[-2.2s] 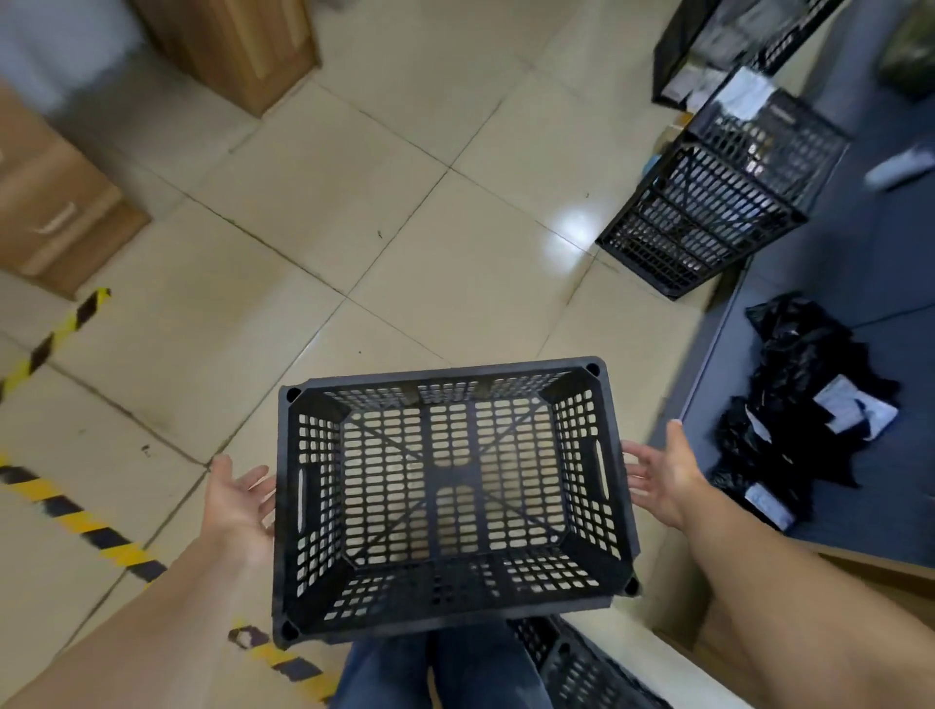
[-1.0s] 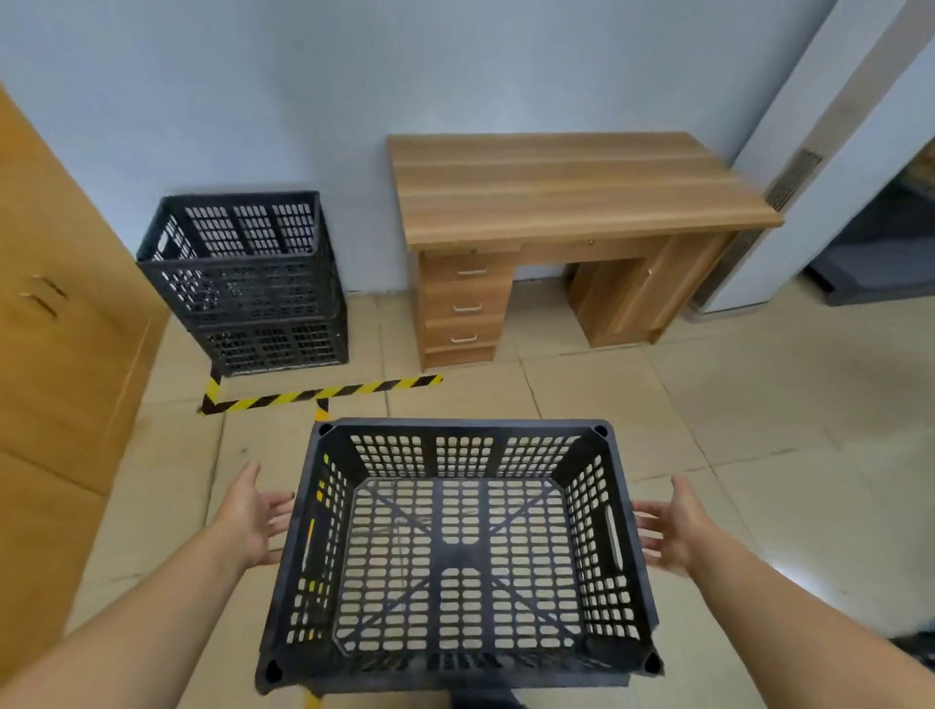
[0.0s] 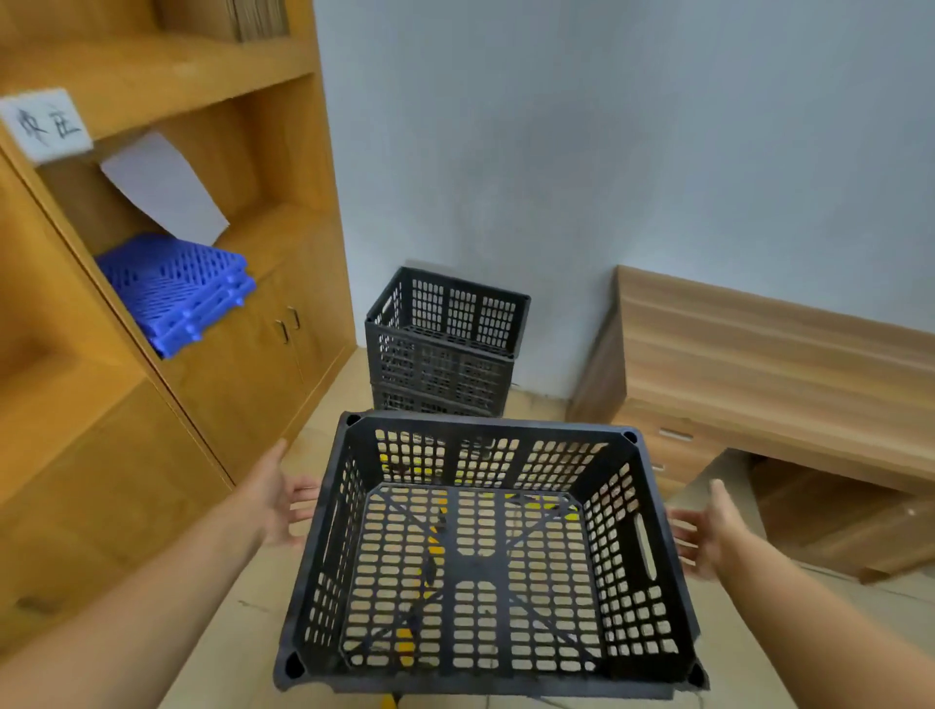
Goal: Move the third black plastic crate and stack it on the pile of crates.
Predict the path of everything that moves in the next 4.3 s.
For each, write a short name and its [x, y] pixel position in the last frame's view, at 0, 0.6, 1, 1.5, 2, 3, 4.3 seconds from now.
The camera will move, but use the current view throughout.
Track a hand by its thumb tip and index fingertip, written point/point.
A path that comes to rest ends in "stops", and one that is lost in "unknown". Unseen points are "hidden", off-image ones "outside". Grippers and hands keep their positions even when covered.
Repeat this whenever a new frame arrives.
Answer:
black plastic crate: [482, 556] [422, 391] [434, 314] [442, 264] [439, 227] [446, 229] [447, 234]
left hand: [288, 438]/[328, 486] [270, 294]/[308, 335] [298, 232]/[332, 267] [333, 190]/[359, 221] [357, 161]/[375, 189] [384, 181]/[388, 196] [385, 225]/[376, 211]
right hand: [704, 480]/[654, 518] [592, 344]/[558, 372] [574, 275]/[546, 300] [571, 235]/[544, 259] [558, 211]/[533, 231] [546, 219]/[540, 232] [516, 250]/[535, 252]

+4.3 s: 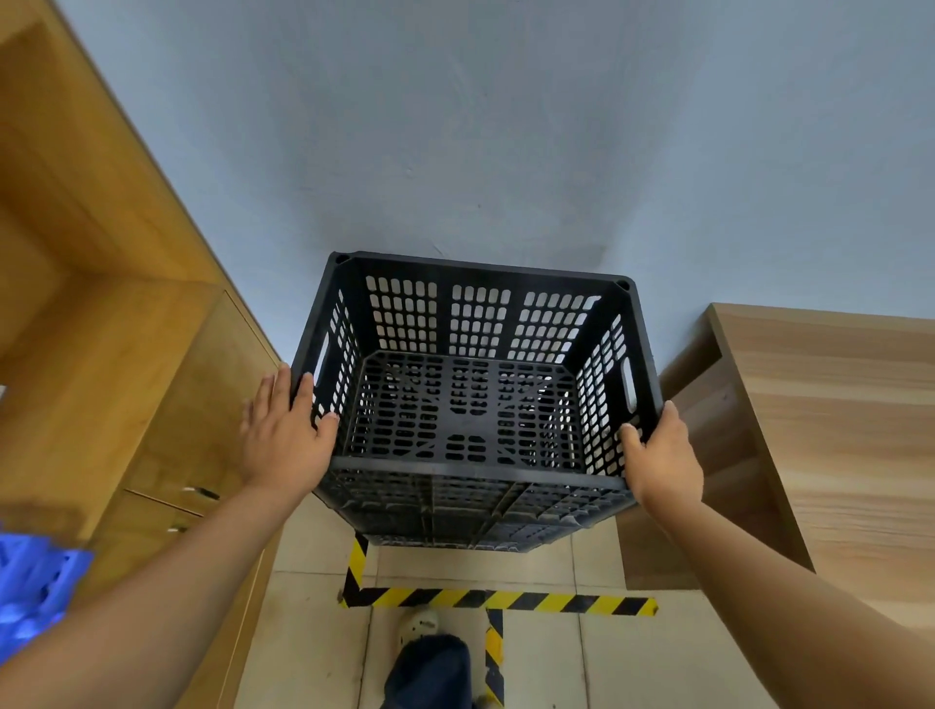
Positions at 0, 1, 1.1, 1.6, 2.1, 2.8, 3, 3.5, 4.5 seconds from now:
black plastic crate: [470, 402] [469, 383] [470, 385] [477, 389] [471, 379] [468, 362] [468, 353] [477, 347] [518, 361]
left hand: [332, 408]/[303, 368] [430, 423]/[404, 376] [432, 428]/[407, 378] [376, 416]/[360, 375] [372, 393]/[358, 336] [380, 311]/[367, 274] [387, 309]/[378, 268] [447, 297]/[449, 234] [612, 324]/[601, 266]
right hand: [625, 423]/[654, 407] [509, 421]/[538, 373] [512, 424]/[537, 375] [583, 436]/[591, 389] [587, 405]/[601, 365] [579, 349]/[605, 316] [585, 328]/[620, 287] [565, 291]/[596, 251] [690, 422]/[741, 380]

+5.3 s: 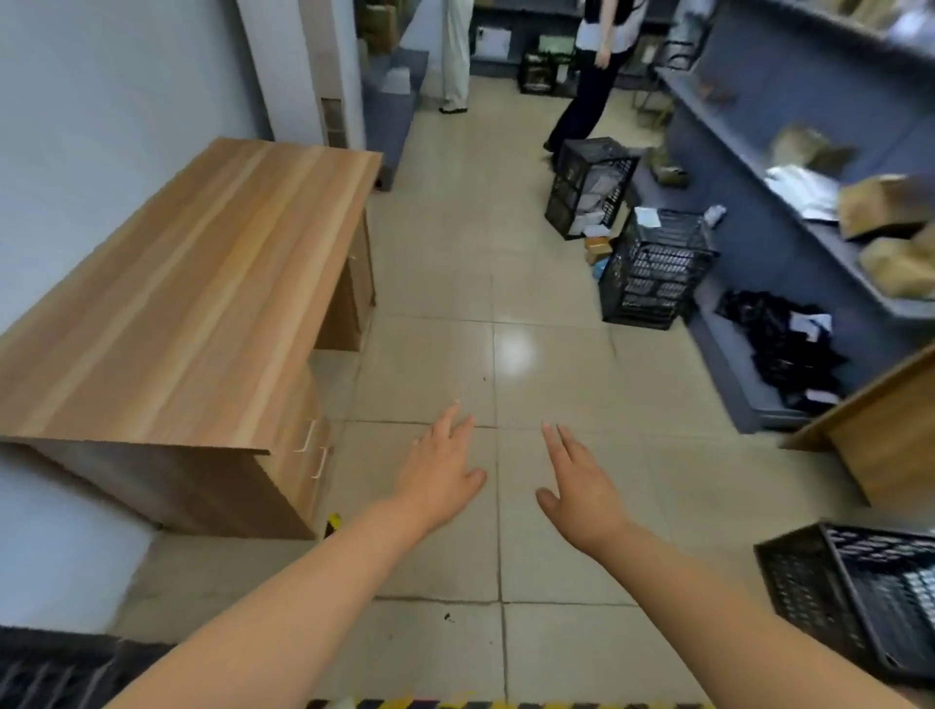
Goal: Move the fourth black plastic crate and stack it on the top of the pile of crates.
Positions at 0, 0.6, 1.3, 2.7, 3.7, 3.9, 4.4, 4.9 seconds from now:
black plastic crate: [865, 602] [865, 602] [865, 602] [865, 602] [729, 569] [730, 571] [733, 575] [705, 564]
left hand: [483, 466]/[471, 408] [746, 466]/[745, 440] [908, 494]/[927, 477] [882, 620]/[875, 602] [734, 525]/[710, 512] [734, 511]/[714, 494] [700, 475]/[688, 484] [666, 456]/[666, 470]
right hand: [539, 485]/[551, 417] [850, 549]/[898, 523] outside outside [864, 598]/[875, 586] [856, 592]/[880, 581] [886, 569]/[857, 573] [895, 549]/[848, 558]

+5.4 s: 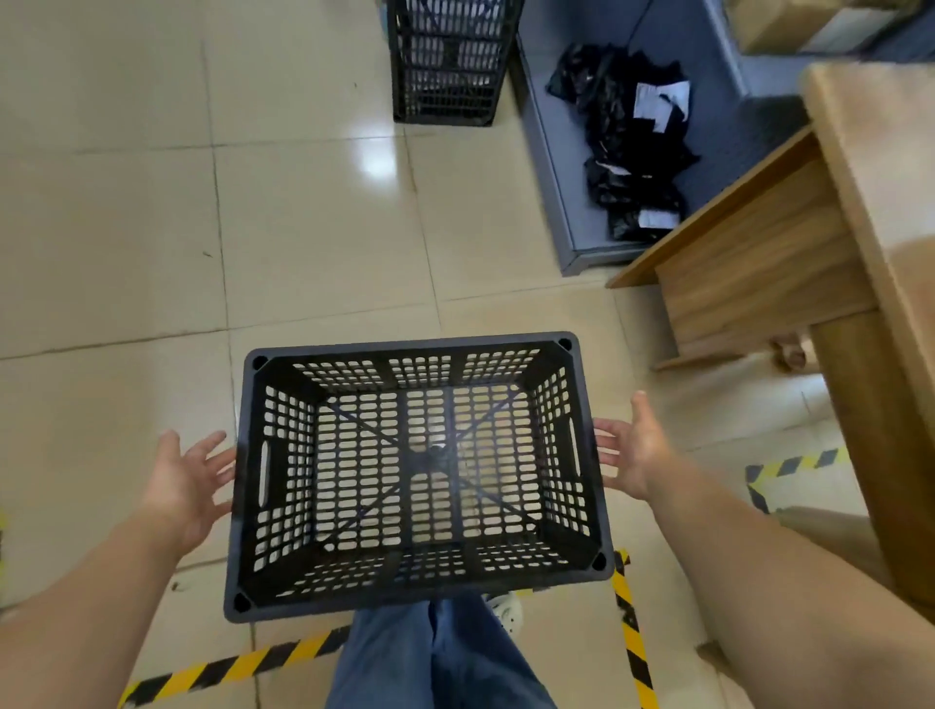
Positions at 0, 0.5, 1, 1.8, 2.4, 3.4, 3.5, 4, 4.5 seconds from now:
black plastic crate: [424, 471] [284, 489] [163, 603] hidden hidden hidden hidden hidden hidden
left hand: [177, 427]/[228, 428] outside/[5, 525] outside unknown
right hand: [636, 391]/[583, 423] [507, 287]/[480, 345] [333, 251]/[338, 317] outside unknown

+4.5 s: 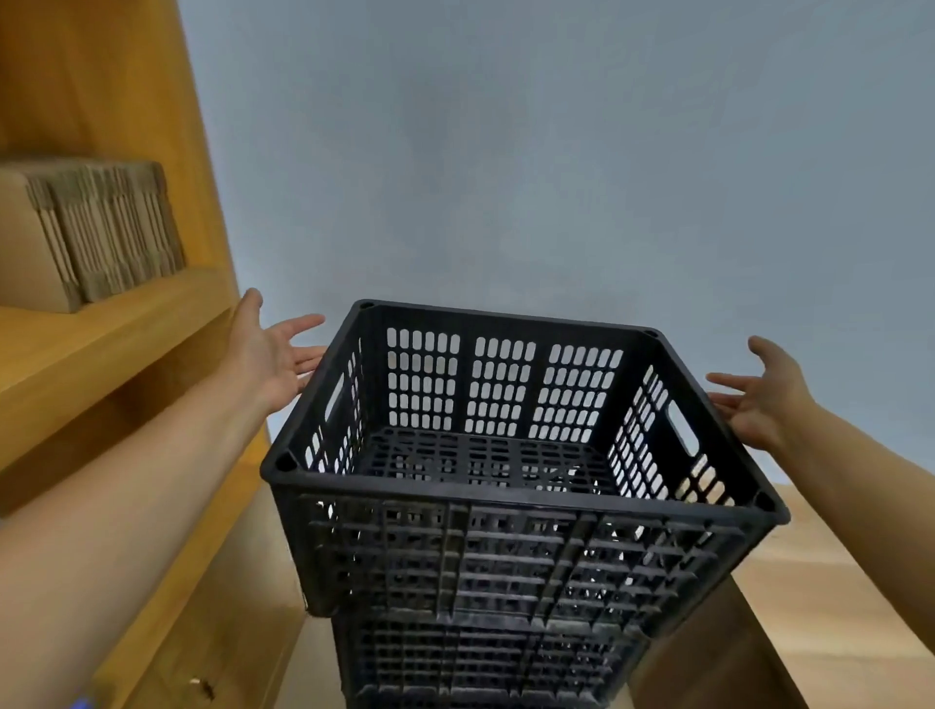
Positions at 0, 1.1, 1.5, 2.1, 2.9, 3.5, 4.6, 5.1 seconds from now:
left hand: [257, 287]/[327, 314] [445, 451]/[451, 426] [458, 471]/[426, 475] [458, 475]/[422, 478] [426, 480]/[426, 412] [558, 503]/[540, 399] [416, 421]/[413, 385] [420, 365]/[407, 331]
right hand: [737, 341]/[697, 378] [693, 425]/[690, 392] [681, 444]/[667, 464] [708, 461]/[669, 471] [685, 456]/[667, 404] [559, 437]/[545, 396] [653, 447]/[642, 396] [644, 403]/[640, 364]

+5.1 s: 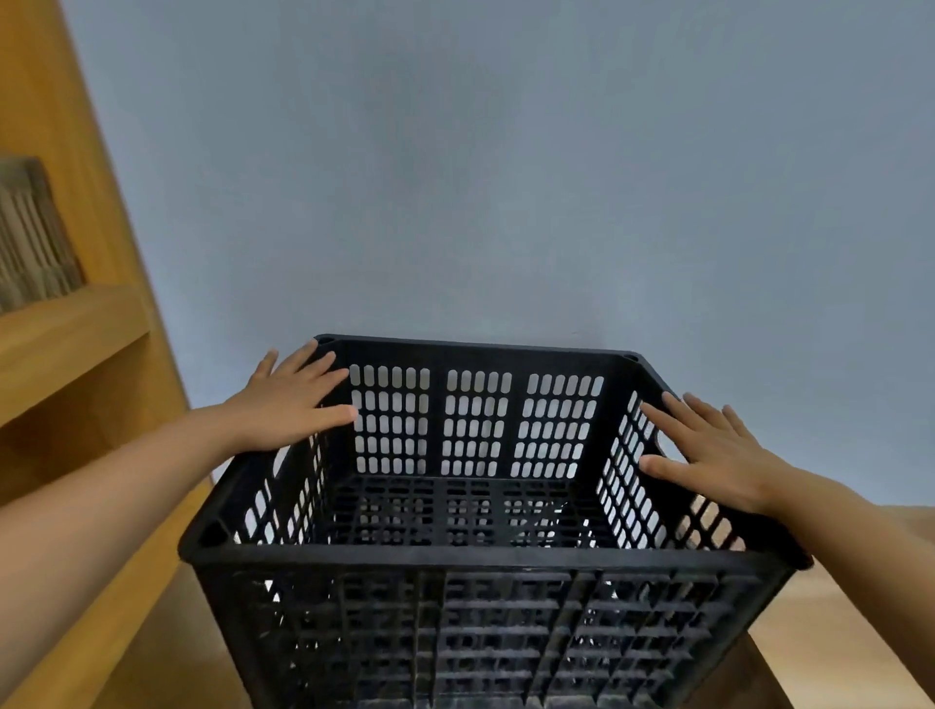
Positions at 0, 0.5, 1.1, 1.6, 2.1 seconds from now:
black plastic crate: [479, 529] [480, 494] [485, 486] [489, 495] [496, 533]
left hand: [362, 414]/[354, 362] [379, 363]/[354, 316] [505, 384]/[502, 321] [508, 388]/[508, 326] [521, 464]/[522, 389]
right hand: [652, 460]/[639, 396] [596, 385]/[598, 336] [582, 370]/[585, 321] [583, 374]/[584, 328] [630, 414]/[651, 354]

